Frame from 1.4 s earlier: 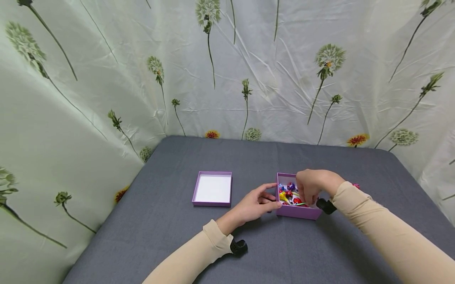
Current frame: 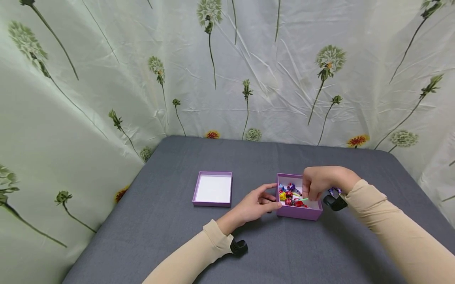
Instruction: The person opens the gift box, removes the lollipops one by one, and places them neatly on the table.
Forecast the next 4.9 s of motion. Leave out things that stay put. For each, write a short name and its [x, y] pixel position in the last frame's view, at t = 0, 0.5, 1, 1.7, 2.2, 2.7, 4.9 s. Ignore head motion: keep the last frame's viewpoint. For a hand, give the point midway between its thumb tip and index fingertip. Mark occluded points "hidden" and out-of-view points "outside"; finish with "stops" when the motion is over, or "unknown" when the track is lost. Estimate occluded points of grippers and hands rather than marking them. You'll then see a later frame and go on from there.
red lollipop with green stick: [291, 202] [290, 194] [295, 189] [306, 188] [313, 188] [321, 188] hidden
right hand: [308, 202] [309, 198] [315, 196] [324, 198] [330, 200] [337, 201] unknown

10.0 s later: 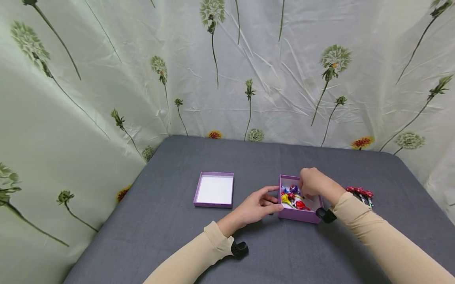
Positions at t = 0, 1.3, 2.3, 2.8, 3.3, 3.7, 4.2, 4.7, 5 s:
purple lollipop with white stick: [294, 189] [294, 189] [300, 185] [310, 184] [324, 184] [334, 189] [340, 202] [341, 213] [342, 218]
right hand: [302, 194] [300, 197] [307, 194] [315, 193] [327, 194] [337, 199] [343, 211] [344, 222] [345, 227]

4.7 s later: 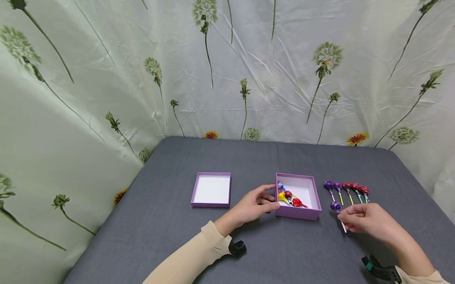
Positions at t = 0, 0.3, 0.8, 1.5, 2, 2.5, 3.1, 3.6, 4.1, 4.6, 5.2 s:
right hand: [341, 219] [342, 224] [341, 225] [342, 224] [342, 223] [345, 221] [341, 203] [323, 191] [311, 187] [302, 186] [298, 188]

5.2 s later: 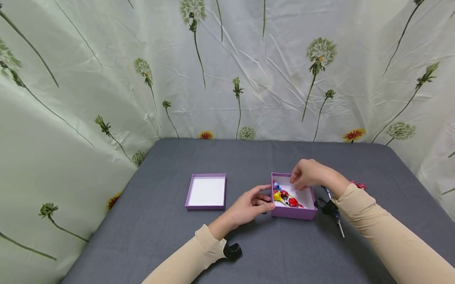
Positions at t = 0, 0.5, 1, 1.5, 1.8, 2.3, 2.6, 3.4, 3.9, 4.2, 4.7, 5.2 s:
right hand: [293, 189] [292, 193] [291, 195] stops

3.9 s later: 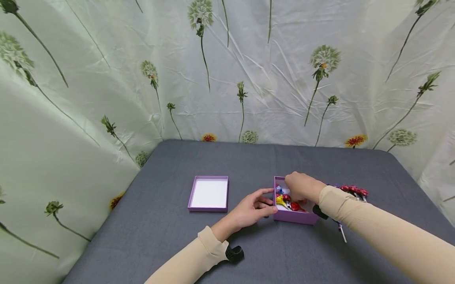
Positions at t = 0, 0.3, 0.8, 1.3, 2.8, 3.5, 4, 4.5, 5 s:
blue lollipop with yellow stick: [279, 190] [279, 190] [279, 189] [279, 189] [284, 186] [291, 180] [304, 176] [321, 180] [334, 190]
right hand: [291, 200] [293, 201] [293, 200] [295, 201] [297, 190] [304, 187] [318, 186] [336, 193] [350, 205]

